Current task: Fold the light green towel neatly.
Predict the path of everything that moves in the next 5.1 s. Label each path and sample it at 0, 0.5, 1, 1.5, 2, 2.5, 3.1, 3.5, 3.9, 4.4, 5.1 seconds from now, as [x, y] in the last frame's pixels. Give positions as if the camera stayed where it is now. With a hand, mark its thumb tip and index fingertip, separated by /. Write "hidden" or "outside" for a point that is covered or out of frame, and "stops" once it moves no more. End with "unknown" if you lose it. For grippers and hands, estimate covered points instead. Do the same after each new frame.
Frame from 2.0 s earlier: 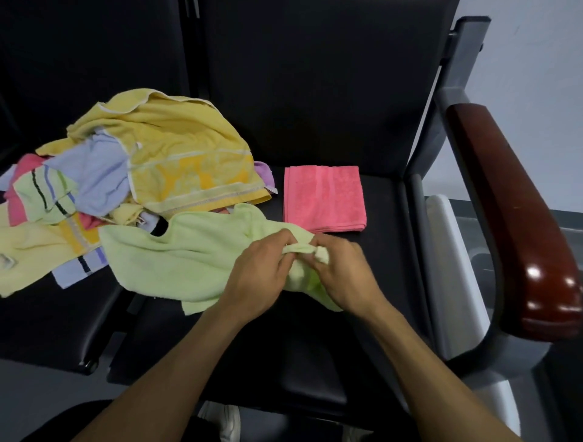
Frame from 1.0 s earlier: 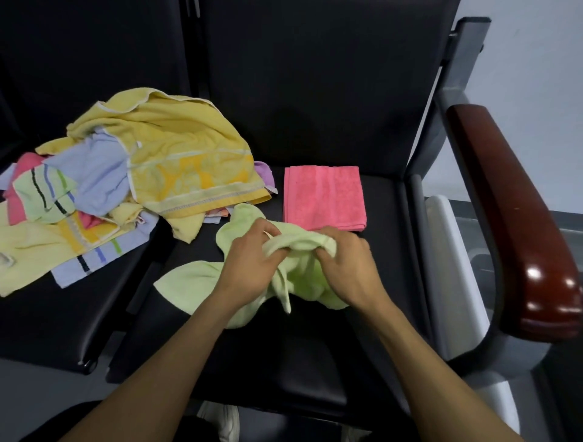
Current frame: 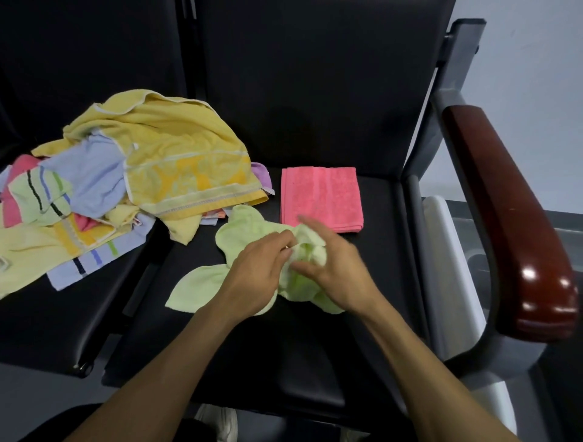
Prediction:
light green towel: [290, 269] [285, 269] [275, 278] [275, 278] [275, 279] [261, 269] [251, 268] stops
left hand: [290, 247]/[290, 257] [281, 236]/[279, 246] [285, 234]/[290, 244] [286, 235]/[294, 240] [293, 237]/[290, 245] [219, 236]/[212, 250] [194, 230]/[187, 243] [189, 231]/[186, 239] [184, 231]/[183, 241] [176, 232]/[177, 244] [164, 229]/[168, 229]
right hand: [293, 262]/[294, 222] [324, 228]/[326, 220] [302, 240]/[294, 235] [299, 233]/[299, 244] [295, 236]/[299, 244] [312, 262]/[340, 278] [326, 254]/[352, 274] [333, 254]/[361, 272] [345, 267]/[366, 278] [347, 241]/[370, 261] [368, 254]/[372, 256]

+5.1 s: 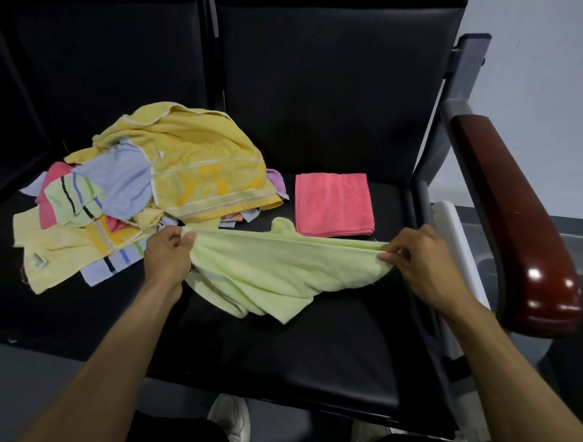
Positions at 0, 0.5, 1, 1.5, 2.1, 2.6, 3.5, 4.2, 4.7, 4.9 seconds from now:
light green towel: [273, 269] [272, 267] [268, 263] [265, 224] [275, 225] [293, 353] [308, 322] [296, 341] stops
left hand: [189, 231]/[193, 231] [187, 227]/[186, 224] [183, 225]/[187, 228] [136, 154]/[137, 164] outside outside [209, 218]/[205, 221] [281, 254]/[274, 265] [296, 260]/[290, 268] [304, 258]/[292, 268]
right hand: [380, 256]/[383, 258] [380, 258]/[391, 262] [392, 233]/[391, 243] [449, 167]/[442, 174] outside outside [422, 226]/[418, 242] [321, 245]/[319, 257] [301, 257]/[300, 262] [306, 248]/[296, 268]

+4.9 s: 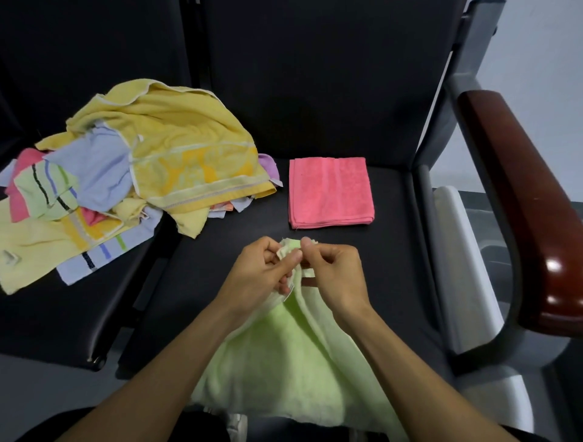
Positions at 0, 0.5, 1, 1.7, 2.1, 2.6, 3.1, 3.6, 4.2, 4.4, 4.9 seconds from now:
light green towel: [291, 346] [293, 347] [288, 347] [282, 338] [274, 335] [270, 336] [269, 325] [272, 329] [302, 183] [288, 228] [292, 385]
left hand: [300, 251]/[286, 261] [295, 275]/[279, 277] [284, 269]/[271, 273] [257, 257]/[244, 259] [236, 251]/[230, 254] [237, 248]/[231, 251] [234, 228]/[235, 233] [234, 187]/[237, 191] outside outside unknown
right hand: [302, 241]/[291, 262] [303, 272]/[289, 254] [301, 275]/[298, 266] [328, 268]/[325, 260] [321, 257]/[326, 263] [318, 257]/[327, 259] [326, 240]/[325, 241] [365, 201]/[368, 212] outside outside unknown

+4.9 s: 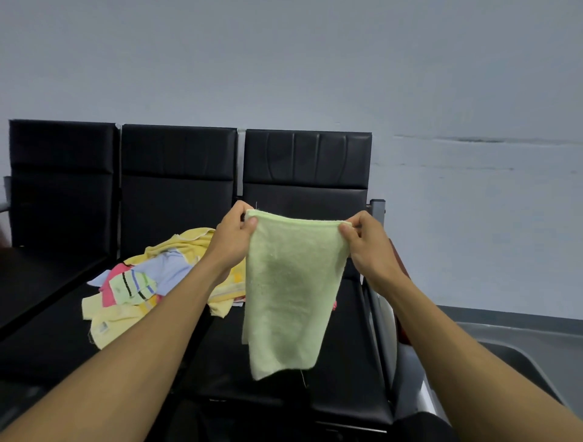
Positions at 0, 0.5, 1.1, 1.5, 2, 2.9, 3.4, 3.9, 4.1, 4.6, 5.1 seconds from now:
light green towel: [290, 292] [292, 351] [295, 351] [293, 348] [288, 361] [294, 344] [296, 345] [296, 342] [296, 344] [292, 344] [293, 351]
left hand: [252, 218]/[256, 223] [257, 249]/[258, 255] [270, 299]/[268, 305] [275, 299]/[272, 309] [266, 342]/[262, 331] [273, 341]/[272, 320] [280, 349]/[280, 327] [274, 347]/[279, 325] [276, 357]/[284, 329] [289, 341]/[285, 321] [278, 334]/[276, 320]
right hand: [345, 220]/[344, 229] [345, 250]/[343, 258] [329, 297]/[331, 304] [324, 298]/[327, 304] [310, 345]/[316, 333] [311, 340]/[307, 323] [315, 352]/[312, 334] [316, 355]/[311, 333] [321, 360]/[310, 332] [293, 340]/[290, 322] [305, 335]/[306, 320]

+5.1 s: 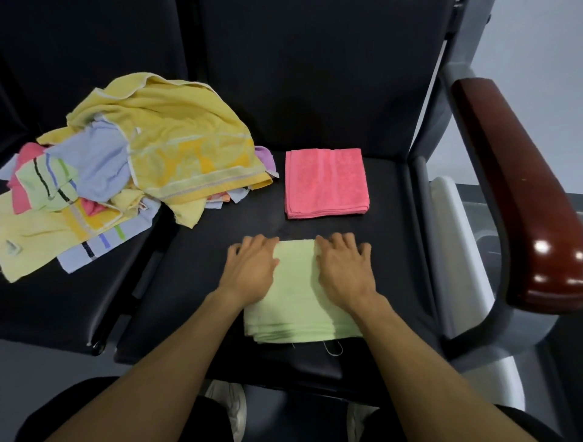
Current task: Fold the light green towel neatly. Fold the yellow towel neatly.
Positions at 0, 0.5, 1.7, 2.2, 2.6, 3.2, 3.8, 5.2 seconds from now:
light green towel: [299, 292] [294, 278] [317, 177] [309, 173] [317, 172] stops
yellow towel with white trim: [181, 136] [181, 136] [181, 136] [181, 136] [181, 136] [173, 129] [165, 144] [200, 175]
left hand: [277, 255]/[273, 231] [260, 233]/[251, 230] [306, 173]/[304, 153] [281, 177]/[278, 154] [192, 192]/[197, 182] [210, 187]/[193, 166] [238, 158]/[234, 168] [291, 239]/[273, 231]
right hand: [318, 256]/[320, 231] [323, 245]/[339, 230] [327, 171]/[334, 153] [312, 174]/[306, 153] [240, 206]/[230, 183] [228, 176]/[225, 166] [295, 144]/[283, 151] [278, 241]/[274, 232]

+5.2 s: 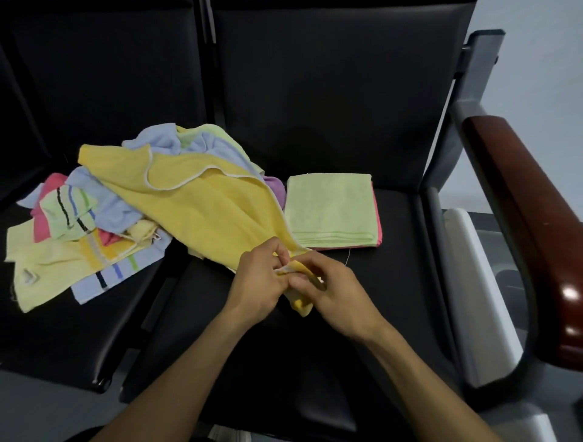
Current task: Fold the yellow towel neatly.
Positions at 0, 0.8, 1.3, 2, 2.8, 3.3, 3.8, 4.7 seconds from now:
yellow towel with white trim: [214, 210] [226, 219] [231, 243] [234, 263] [231, 280] [296, 271] [302, 272] [298, 277]
left hand: [303, 275]/[285, 267] [284, 252]/[280, 261] [298, 265]/[292, 275] [294, 268]/[292, 275] [298, 269]/[296, 275] [289, 266]/[290, 274] [283, 265]/[288, 268] [278, 267]/[292, 261]
right hand: [290, 279]/[287, 269] [358, 237]/[360, 260] [343, 249]/[344, 251] [346, 254]/[346, 261] [344, 251]/[345, 260] [346, 252]/[349, 248] [345, 248]/[350, 253] [322, 249]/[331, 245]

